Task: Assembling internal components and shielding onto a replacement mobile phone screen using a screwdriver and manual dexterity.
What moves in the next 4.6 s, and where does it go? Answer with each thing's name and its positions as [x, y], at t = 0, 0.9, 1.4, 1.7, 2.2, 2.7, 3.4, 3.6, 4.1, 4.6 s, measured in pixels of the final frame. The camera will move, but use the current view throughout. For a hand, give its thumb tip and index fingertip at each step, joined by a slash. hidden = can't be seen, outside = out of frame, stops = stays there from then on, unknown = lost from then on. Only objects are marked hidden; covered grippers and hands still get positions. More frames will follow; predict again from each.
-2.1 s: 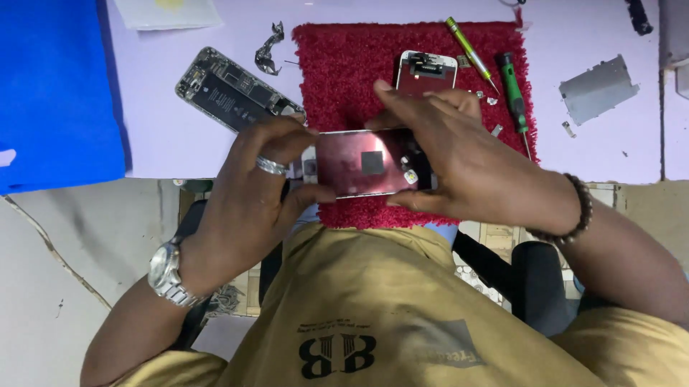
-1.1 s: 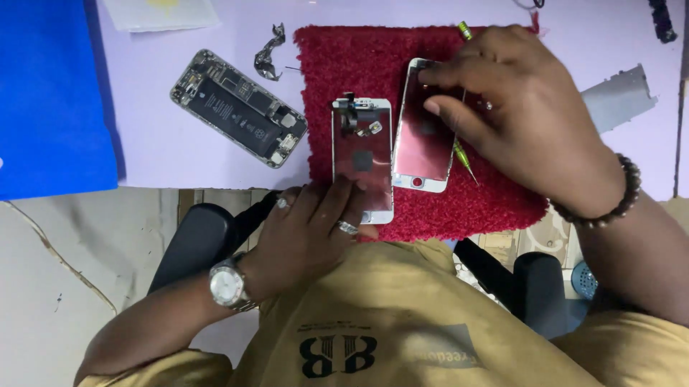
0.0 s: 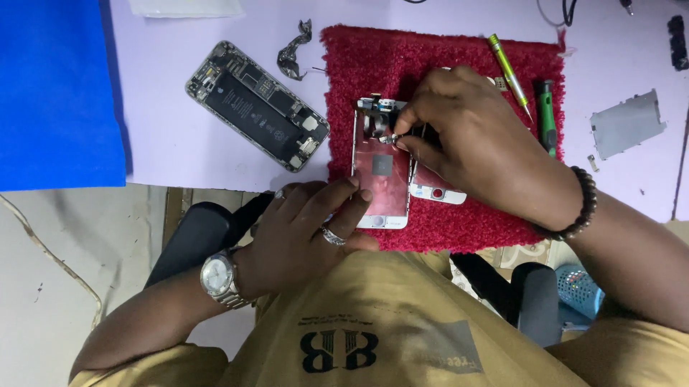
left hand: [381, 247]/[368, 196] [340, 184]/[361, 169] [343, 204]/[363, 190] [339, 197]/[357, 188] [346, 205]/[364, 184] [342, 232]/[360, 202] [347, 219]/[355, 208] [347, 216]/[354, 206] [349, 224]/[356, 200] [347, 229]/[354, 197]
right hand: [400, 146]/[403, 133] [397, 185]/[409, 193] [399, 215]/[398, 214] [383, 232]/[398, 215] [371, 236]/[372, 220] [376, 235]/[373, 221] [380, 228]/[370, 219] [378, 227]/[367, 219] [375, 229]/[365, 217] [372, 228]/[369, 212]

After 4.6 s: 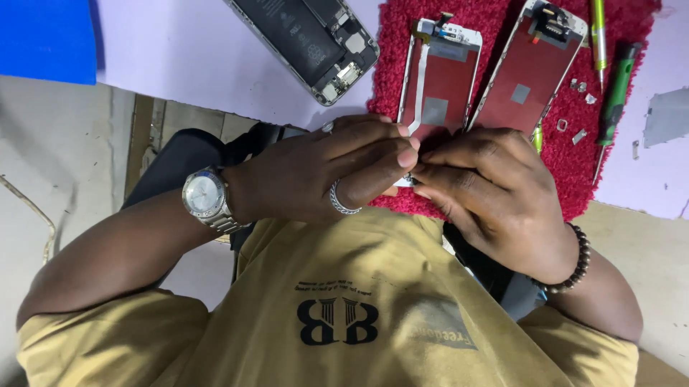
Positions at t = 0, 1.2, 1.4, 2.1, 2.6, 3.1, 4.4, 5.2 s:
white phone screen with flex cable: [436, 105] [436, 107] [445, 104] [443, 102] [446, 100] [449, 100] stops
left hand: [376, 187]/[403, 152] [396, 182]/[404, 180] [399, 198]/[416, 191] [399, 182]/[408, 171] [395, 176]/[408, 175] [397, 174]/[408, 171] [394, 174]/[406, 160] [397, 173]/[406, 162]
right hand: [417, 192]/[417, 172] [405, 193]/[423, 183] [424, 200]/[425, 184] [422, 195]/[427, 171] [437, 194]/[445, 170] [442, 193]/[434, 178] [423, 198]/[430, 176] [438, 192]/[426, 170]

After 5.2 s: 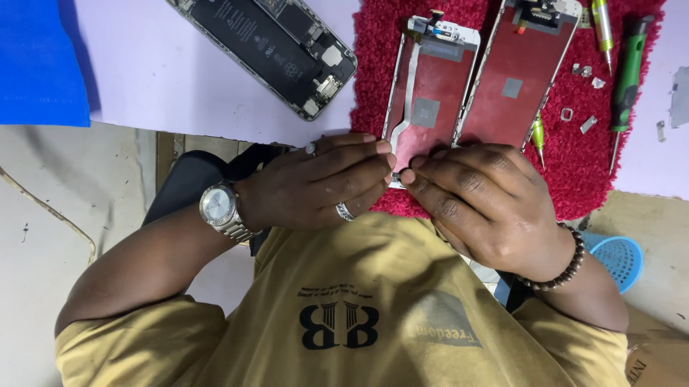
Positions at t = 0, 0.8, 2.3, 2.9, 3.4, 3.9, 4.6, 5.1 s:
left hand: [382, 183]/[389, 172] [381, 184]/[389, 172] [381, 171]/[388, 179] [384, 172]/[392, 178] [381, 177]/[393, 177] [385, 189]/[390, 179] [379, 194]/[383, 178] [370, 190]/[376, 166]
right hand: [419, 203]/[407, 181] [411, 189]/[403, 180] [659, 153]/[641, 226] [552, 178]/[560, 152] [427, 201]/[425, 184] [421, 198]/[418, 189] [429, 191]/[396, 176] [423, 190]/[391, 176]

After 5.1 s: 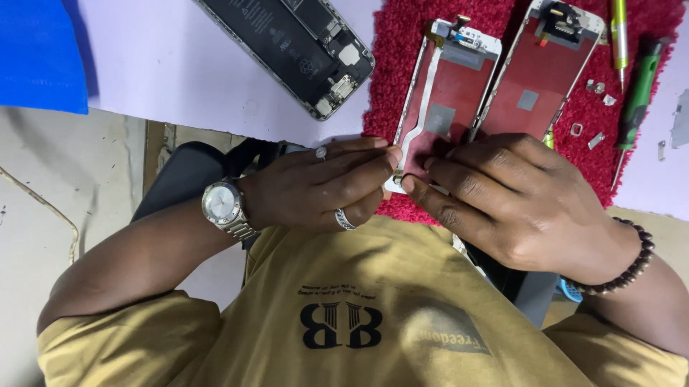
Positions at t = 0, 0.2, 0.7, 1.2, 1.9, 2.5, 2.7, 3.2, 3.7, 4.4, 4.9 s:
left hand: [380, 191]/[390, 168] [382, 193]/[392, 172] [383, 197]/[399, 173] [395, 199]/[399, 177] [403, 215]/[412, 174] [395, 186]/[410, 174] [397, 185]/[410, 174] [399, 205]/[413, 173] [400, 207]/[414, 175] [416, 192]/[416, 176] [410, 205]/[418, 179]
right hand: [439, 196]/[407, 179] [429, 192]/[404, 181] [447, 196]/[417, 176] [446, 205]/[423, 180] [433, 197]/[429, 186] [433, 185]/[435, 185] [435, 186]/[436, 185] [437, 191]/[439, 188] [437, 207]/[453, 194] [629, 199]/[639, 180] [455, 199]/[444, 182]

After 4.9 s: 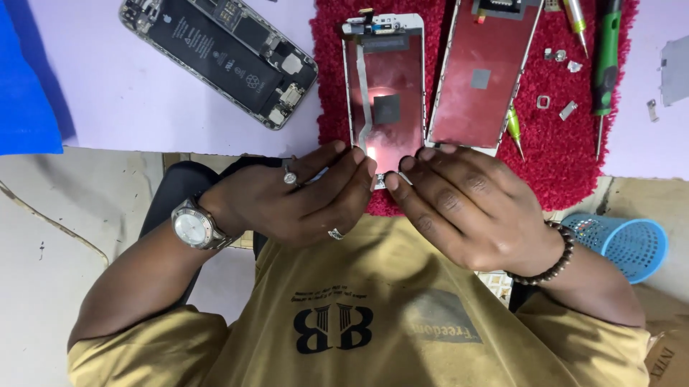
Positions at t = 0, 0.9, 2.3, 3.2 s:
left hand: [362, 203]/[369, 176] [357, 195]/[363, 177] [367, 181]/[371, 162] [356, 201]/[373, 173]
right hand: [405, 192]/[392, 177] [400, 191]/[393, 178] [390, 190]/[395, 177] [395, 183]/[397, 184]

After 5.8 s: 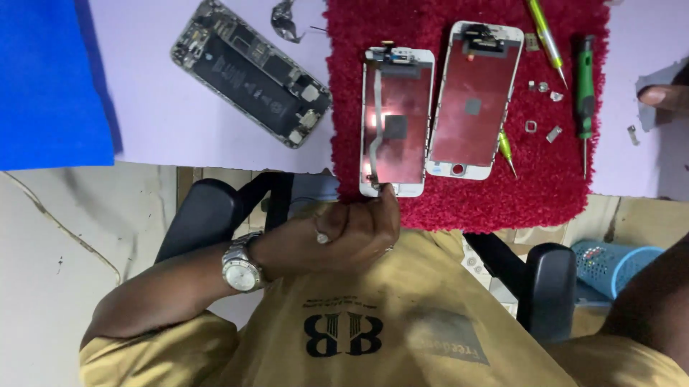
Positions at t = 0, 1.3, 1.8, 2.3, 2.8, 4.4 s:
white phone screen with flex cable: [396, 123] [384, 140] [372, 140] [366, 141] [369, 141] [377, 142]
grey metal shield plate: hidden [537, 138] [407, 150] [403, 160] [397, 162] outside
left hand: [350, 208]/[386, 192] [330, 230]/[364, 201] [324, 228]/[366, 201] [329, 230]/[367, 202] [328, 230]/[367, 201] [334, 208]/[365, 205]

